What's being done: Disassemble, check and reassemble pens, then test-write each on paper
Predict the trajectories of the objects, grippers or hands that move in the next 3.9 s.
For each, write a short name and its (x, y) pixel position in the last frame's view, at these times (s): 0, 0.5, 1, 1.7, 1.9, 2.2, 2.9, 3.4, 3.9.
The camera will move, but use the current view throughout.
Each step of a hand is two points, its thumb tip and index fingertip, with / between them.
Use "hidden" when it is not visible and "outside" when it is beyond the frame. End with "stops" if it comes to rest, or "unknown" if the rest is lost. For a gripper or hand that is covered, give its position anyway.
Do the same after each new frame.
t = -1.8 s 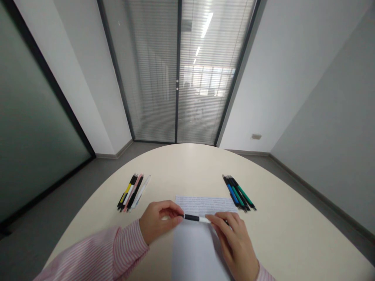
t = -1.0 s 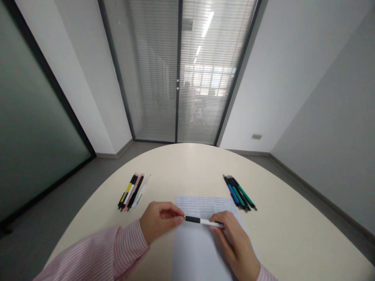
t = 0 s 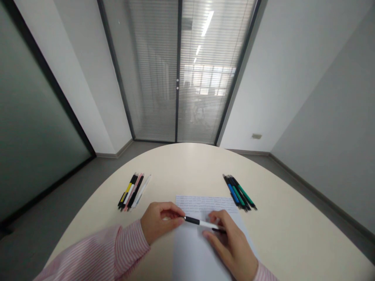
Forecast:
white pen with black grip: (204, 223) (204, 223) (203, 223) (216, 206) (216, 208) (217, 207) (210, 202) (208, 206) (208, 205)
left hand: (183, 221)/(184, 218) (183, 220)/(183, 216) (182, 217)/(183, 215) (185, 268)/(176, 268) (185, 267)/(176, 266) stops
right hand: (210, 228)/(208, 226) (211, 229)/(211, 232) (212, 229)/(209, 231) (234, 181)/(231, 201) (231, 182)/(230, 202) (234, 182)/(230, 200) (194, 194)/(195, 197) (191, 204)/(198, 212) (192, 205)/(199, 212)

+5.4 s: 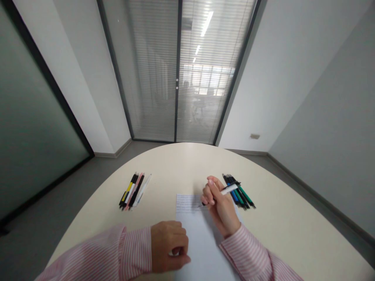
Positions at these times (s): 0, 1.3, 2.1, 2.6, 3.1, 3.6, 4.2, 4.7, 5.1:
white pen with black grip: (221, 194) (251, 187) (246, 193) stops
white retractable pen: (143, 190) (143, 190) (143, 190) (143, 190) (143, 190) (149, 179) (149, 185) (185, 212) (197, 218)
left hand: (188, 257)/(179, 258) (186, 258)/(178, 258) (187, 258)/(178, 259) (190, 261)/(181, 259) (189, 262)/(181, 261) (152, 185)/(151, 183) (150, 185)/(149, 187) (179, 201)/(177, 203) (186, 215)/(179, 207)
right hand: (212, 179)/(207, 182) (259, 195)/(260, 194) (241, 203)/(244, 212) (197, 245)/(201, 257) (195, 245)/(200, 257) (196, 245)/(201, 256) (197, 244)/(201, 255) (197, 239)/(198, 238) (216, 213)/(210, 220)

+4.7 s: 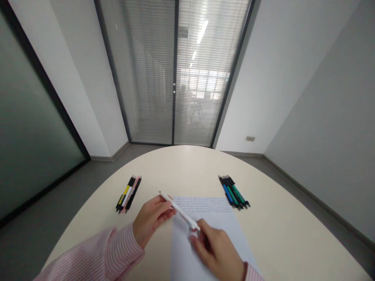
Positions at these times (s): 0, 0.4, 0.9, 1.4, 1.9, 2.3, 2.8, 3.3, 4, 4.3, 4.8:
white retractable pen: (180, 212) (191, 216) (198, 215) (198, 216) (198, 216) (198, 214) (203, 217) (204, 218) (204, 219) (209, 217) (215, 216)
left hand: (175, 201)/(173, 203) (181, 214)/(175, 207) (177, 217)/(177, 214) (177, 217)/(177, 216) (177, 218)/(178, 213) (176, 216)/(178, 209) (180, 226)/(181, 217) (181, 226)/(181, 216) (180, 222)/(180, 216) (177, 213)/(176, 217) (178, 221)/(174, 210)
right hand: (192, 238)/(193, 236) (210, 212)/(205, 219) (208, 212)/(205, 214) (207, 214)/(205, 214) (208, 214)/(205, 212) (209, 213)/(206, 212) (206, 218)/(200, 214) (209, 217)/(203, 215) (209, 217)/(204, 217) (212, 215)/(208, 216) (213, 214)/(210, 214)

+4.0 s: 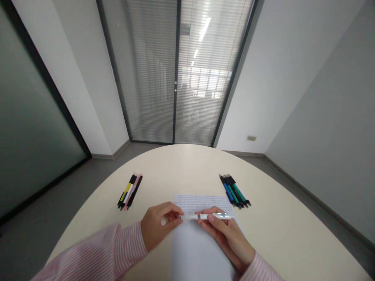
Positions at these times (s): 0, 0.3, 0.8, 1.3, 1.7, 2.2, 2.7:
white retractable pen: (205, 216) (210, 215) (216, 214) (221, 212) (220, 212) (217, 213) (215, 215)
translucent pen front barrel: hidden (185, 211) (181, 211) (163, 220) (167, 233) hidden hidden
pen ink refill: hidden hidden (196, 212) (197, 208) (196, 209) (192, 213) (186, 214)
left hand: (182, 219)/(181, 214) (178, 211)/(178, 215) (179, 218)/(175, 208) (171, 202)/(167, 194) (177, 217)/(175, 206) (182, 218)/(181, 206) (180, 215)/(177, 210)
right hand: (210, 215)/(205, 215) (213, 213)/(209, 213) (214, 212)/(211, 212) (219, 209)/(216, 208) (218, 209)/(214, 209) (215, 212)/(212, 212) (213, 212)/(211, 211)

